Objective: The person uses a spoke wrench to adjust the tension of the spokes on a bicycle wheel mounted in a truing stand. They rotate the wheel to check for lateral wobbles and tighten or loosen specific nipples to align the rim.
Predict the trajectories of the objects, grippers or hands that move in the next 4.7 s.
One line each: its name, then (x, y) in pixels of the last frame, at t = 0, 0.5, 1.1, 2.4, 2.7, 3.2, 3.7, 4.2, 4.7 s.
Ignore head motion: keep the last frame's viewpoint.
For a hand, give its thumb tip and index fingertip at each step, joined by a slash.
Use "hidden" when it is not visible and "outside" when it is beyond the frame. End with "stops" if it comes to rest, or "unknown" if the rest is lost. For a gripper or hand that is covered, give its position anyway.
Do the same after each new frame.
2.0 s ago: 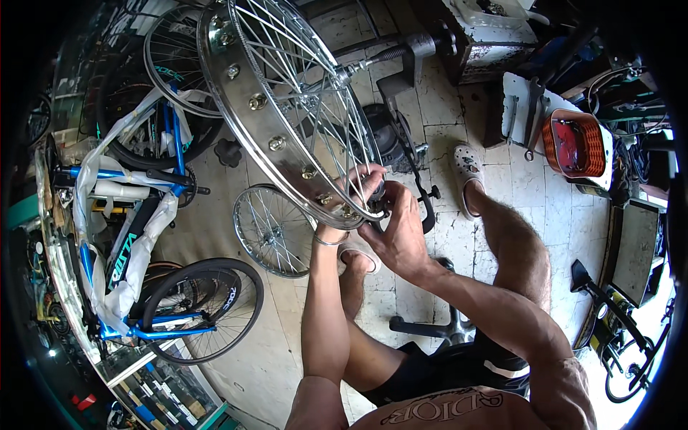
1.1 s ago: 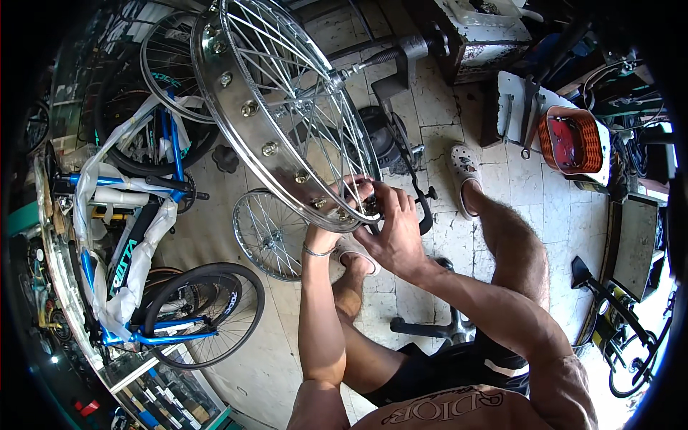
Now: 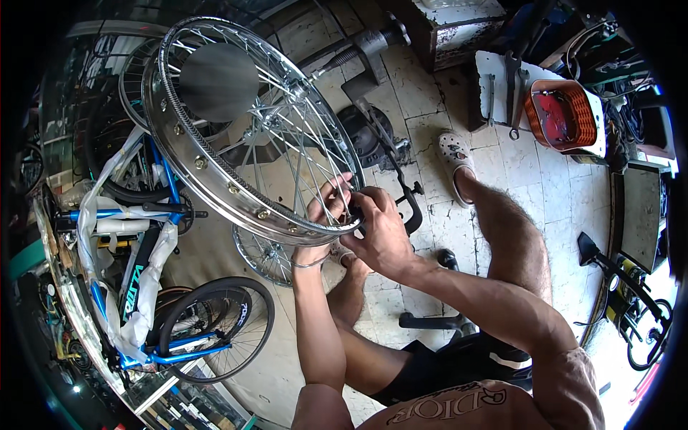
round metal spoke wrench: (346, 210) (339, 212) (343, 209) (346, 208) (344, 208) (339, 206) (342, 204) (346, 210) (303, 201)
left hand: (346, 195)/(345, 177) (335, 200)/(332, 192) (335, 201)/(332, 191) (327, 183)/(336, 187) (337, 200)/(331, 198) (325, 202)/(329, 193) (327, 191)/(337, 186) (344, 194)/(339, 193) (307, 200)/(305, 192)

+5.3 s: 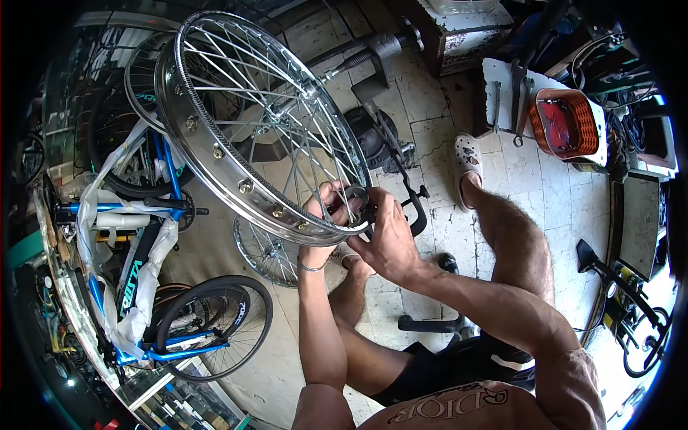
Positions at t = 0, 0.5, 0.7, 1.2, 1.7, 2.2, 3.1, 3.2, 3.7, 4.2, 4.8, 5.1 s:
chrome spoked wheel with wide rim: (269, 123) (271, 121) (271, 123) (269, 120) (269, 122) (269, 124) (268, 121) (272, 119) (311, 94) (313, 94) (277, 116) (272, 119)
left hand: (356, 202)/(351, 190) (351, 201)/(351, 189) (342, 205)/(344, 195) (359, 215)/(356, 182) (350, 206)/(343, 196) (360, 211)/(362, 183) (349, 207)/(352, 187) (351, 205)/(355, 182) (370, 206)/(368, 182) (365, 203)/(369, 183) (353, 202)/(352, 189) (356, 199)/(350, 183)
right hand: (352, 239)/(373, 191) (352, 238)/(374, 186) (351, 240)/(374, 187) (354, 239)/(372, 192) (352, 240)/(372, 189) (356, 238)/(371, 184) (355, 237)/(373, 177) (356, 233)/(374, 184) (363, 227)/(378, 183) (360, 236)/(371, 182) (357, 235)/(376, 184) (352, 237)/(362, 199)

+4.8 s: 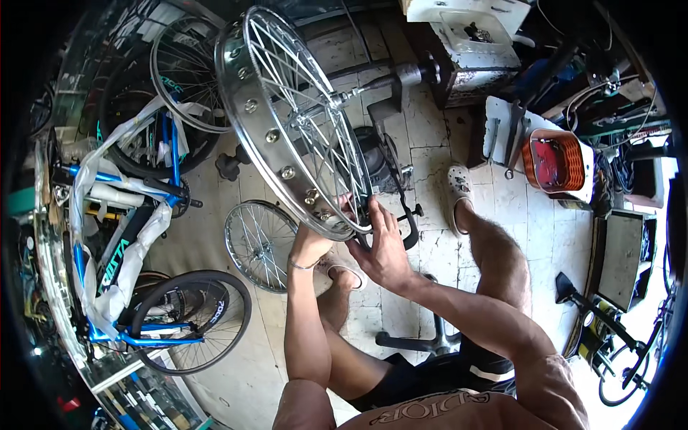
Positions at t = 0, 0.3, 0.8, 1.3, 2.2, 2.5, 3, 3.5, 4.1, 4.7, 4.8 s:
left hand: (351, 211)/(351, 200) (355, 209)/(350, 194) (350, 221)/(347, 193) (364, 210)/(352, 198) (359, 208)/(355, 204) (349, 215)/(345, 207) (365, 217)/(361, 195) (351, 206)/(350, 200) (349, 208)/(350, 203) (340, 216)/(337, 202) (350, 208)/(342, 195)
right hand: (352, 242)/(375, 197) (347, 243)/(361, 210) (349, 242)/(373, 198) (346, 244)/(375, 199) (350, 239)/(377, 195) (353, 239)/(376, 197) (350, 240)/(361, 215) (355, 238)/(370, 203) (354, 238)/(369, 203) stops

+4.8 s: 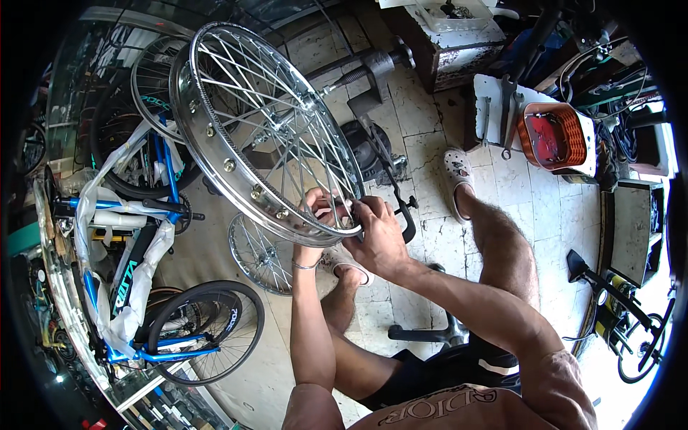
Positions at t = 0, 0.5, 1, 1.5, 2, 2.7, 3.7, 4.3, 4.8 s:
left hand: (344, 207)/(334, 195) (329, 211)/(329, 199) (319, 196)/(338, 196) (333, 191)/(344, 190) (341, 203)/(342, 194) (342, 203)/(334, 184) (329, 215)/(326, 203) (342, 210)/(340, 190) (344, 209)/(339, 207)

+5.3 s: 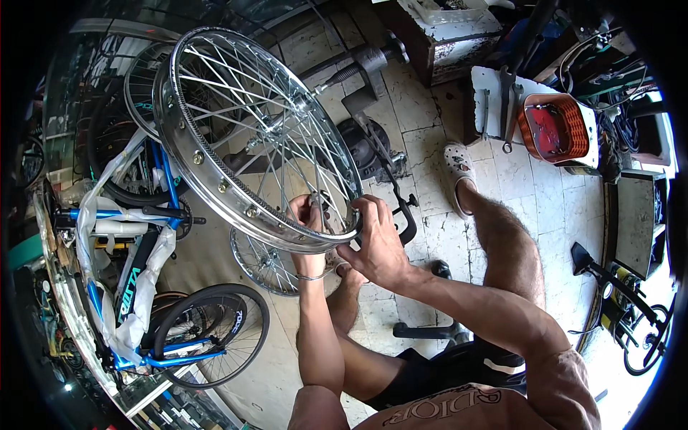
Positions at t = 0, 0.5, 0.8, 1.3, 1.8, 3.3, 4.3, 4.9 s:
round metal spoke wrench: (320, 204) (346, 212) (347, 211) (351, 206) (349, 205) (350, 208) (351, 212) (353, 202)
left hand: (324, 205)/(318, 201) (344, 206)/(344, 196) (350, 208)/(340, 195) (359, 206)/(354, 191) (358, 204)/(342, 194) (344, 209)/(345, 200) (349, 203)/(343, 201) (346, 206)/(345, 185)
right hand: (345, 246)/(358, 201) (346, 243)/(365, 197) (347, 243)/(363, 199) (349, 243)/(366, 196) (347, 238)/(364, 195) (347, 243)/(363, 193) (346, 243)/(360, 195) (347, 243)/(368, 191)

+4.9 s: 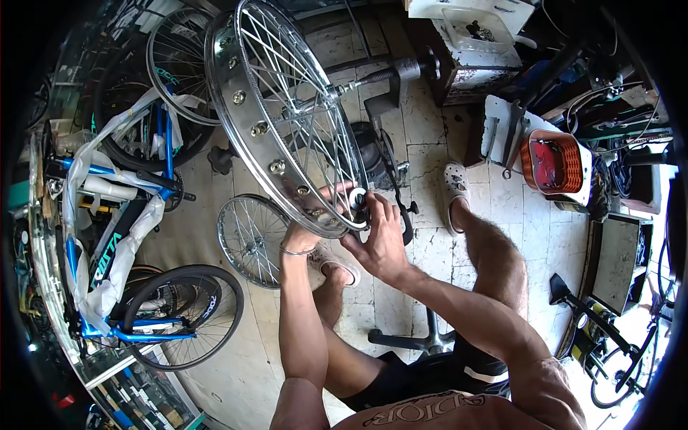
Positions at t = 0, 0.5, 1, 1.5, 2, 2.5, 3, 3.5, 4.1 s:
round metal spoke wrench: (358, 200) (352, 201) (343, 202) (340, 207) (347, 208) (347, 206) (346, 203) (344, 205) (350, 205)
left hand: (352, 202)/(352, 183) (363, 204)/(360, 192) (335, 195)/(332, 186) (343, 203)/(342, 194) (346, 190)/(345, 183) (340, 201)/(340, 191) (333, 189)/(341, 191) (338, 208)/(330, 195) (341, 204)/(345, 189)
right hand: (346, 239)/(375, 192) (346, 242)/(367, 198) (345, 239)/(365, 208) (348, 234)/(366, 198) stops

